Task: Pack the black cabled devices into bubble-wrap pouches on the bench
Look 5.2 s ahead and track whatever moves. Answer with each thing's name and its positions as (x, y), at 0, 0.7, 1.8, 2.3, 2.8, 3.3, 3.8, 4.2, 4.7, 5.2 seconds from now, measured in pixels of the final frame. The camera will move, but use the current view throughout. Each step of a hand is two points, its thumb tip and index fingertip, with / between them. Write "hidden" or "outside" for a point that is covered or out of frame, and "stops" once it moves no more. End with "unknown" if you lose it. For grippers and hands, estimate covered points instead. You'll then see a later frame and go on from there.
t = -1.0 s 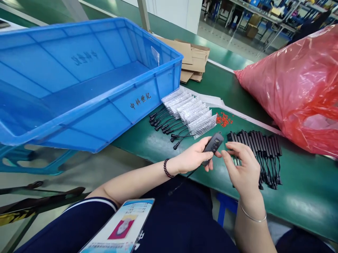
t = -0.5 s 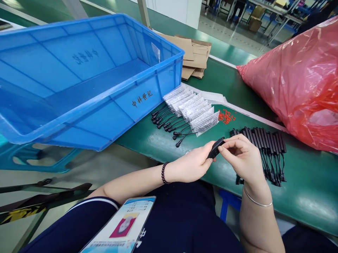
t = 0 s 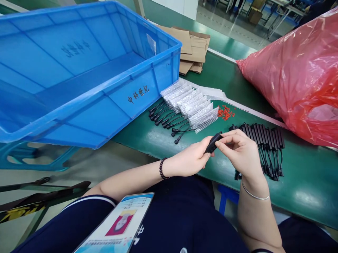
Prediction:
black cabled device: (213, 143) (211, 140) (213, 126) (260, 136) (245, 125) (221, 130) (214, 127) (220, 106) hidden hidden
clear bubble-wrap pouch: hidden hidden hidden (218, 95) (215, 62) (217, 100) (213, 125) (219, 106) (215, 123) (213, 120)
left hand: (208, 155)/(220, 142) (208, 152)/(216, 134) (217, 138)/(220, 130) (213, 97)/(214, 90) (217, 60)/(210, 65) (214, 103)/(214, 103) (218, 132)/(209, 127) (214, 115)/(216, 111) (210, 127)/(217, 127) (225, 137)/(231, 129)
right hand: (218, 143)/(218, 144) (216, 141)/(216, 143) (207, 147)/(204, 157) (255, 149)/(246, 152) (238, 144)/(230, 144) (223, 150)/(218, 155) (221, 150)/(216, 153) (239, 152)/(235, 152) (236, 153)/(239, 154) (250, 150)/(244, 152)

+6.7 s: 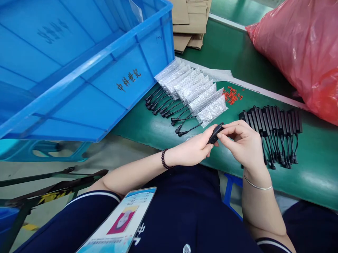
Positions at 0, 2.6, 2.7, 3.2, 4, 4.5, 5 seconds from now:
black cabled device: (215, 134) (298, 119) (318, 125) (281, 108) (212, 124) (212, 105) (235, 100)
clear bubble-wrap pouch: (218, 74) (228, 72) (243, 64) (228, 112) (193, 89) (208, 102) (232, 101)
left hand: (213, 147)/(220, 125) (236, 68)/(225, 71) (248, 65)/(239, 67) (230, 127)/(229, 111) (193, 92)/(192, 93) (217, 123)/(214, 110) (232, 115)/(226, 115)
right hand: (221, 135)/(221, 136) (291, 139)/(270, 137) (300, 140)/(279, 138) (254, 125)/(242, 126) (217, 146)/(209, 147) (221, 144)/(216, 149) (234, 142)/(232, 132)

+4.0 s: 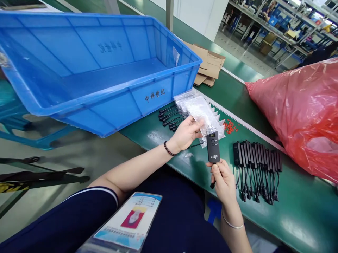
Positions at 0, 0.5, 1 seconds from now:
black cabled device: (213, 147) (216, 132) (234, 133)
clear bubble-wrap pouch: (204, 117) (213, 129) (232, 133)
left hand: (206, 121)/(203, 120) (219, 147)/(216, 136) (230, 144)/(226, 143)
right hand: (214, 167)/(206, 166) (217, 166)/(211, 170) (228, 167)/(227, 157)

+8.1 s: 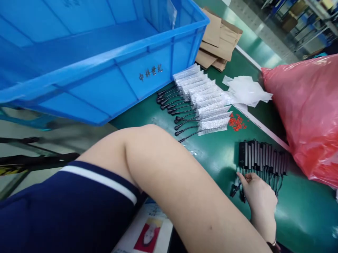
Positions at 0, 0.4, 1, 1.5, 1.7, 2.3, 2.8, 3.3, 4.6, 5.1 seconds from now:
black cabled device: (241, 155) (246, 156) (223, 145) (216, 157) (212, 158) (209, 158) (208, 159) (208, 159) (261, 144) (280, 160)
right hand: (241, 174)/(246, 181) (257, 173)/(251, 173) (218, 169)/(215, 169) (229, 161)/(227, 159) (222, 161)/(222, 160) (218, 162)/(217, 162) (217, 162)/(217, 163) (216, 164)/(217, 163) (254, 165)/(240, 164) (267, 172)/(257, 166)

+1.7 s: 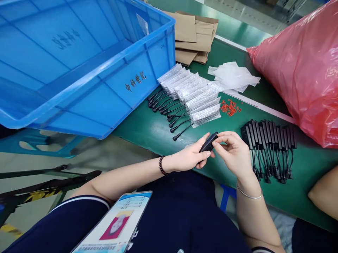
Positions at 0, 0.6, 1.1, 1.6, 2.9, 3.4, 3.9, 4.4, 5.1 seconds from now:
black cabled device: (208, 144) (205, 145) (205, 146) (204, 146) (250, 119) (275, 130) (222, 123) (219, 124) (209, 121)
clear bubble-wrap pouch: hidden hidden hidden hidden hidden (235, 57) (215, 87) (217, 123) (210, 121)
right hand: (215, 143)/(215, 143) (211, 145)/(211, 146) (210, 145)/(211, 147) (209, 147)/(210, 146) (243, 138)/(232, 142) (262, 144)/(252, 142) (224, 144)/(215, 145) (226, 144)/(219, 151) (214, 153)/(210, 151)

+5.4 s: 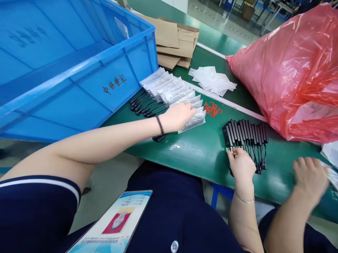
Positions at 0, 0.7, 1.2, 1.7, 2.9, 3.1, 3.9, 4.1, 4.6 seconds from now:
black cabled device: (227, 136) (207, 130) (201, 137) (199, 141) (189, 132) (167, 115) (234, 129) (231, 124) (248, 130)
left hand: (185, 120)/(190, 119) (207, 131)/(209, 126) (203, 142)/(207, 126) (198, 152)/(202, 129) (188, 140)/(188, 120) (174, 125)/(172, 106) unknown
right hand: (230, 150)/(233, 151) (206, 148)/(201, 152) (211, 146)/(209, 144) (203, 141)/(204, 141) (201, 136)/(211, 134) (190, 141)/(196, 139) (234, 137)/(223, 142) (232, 137)/(220, 141) (245, 139)/(236, 140)

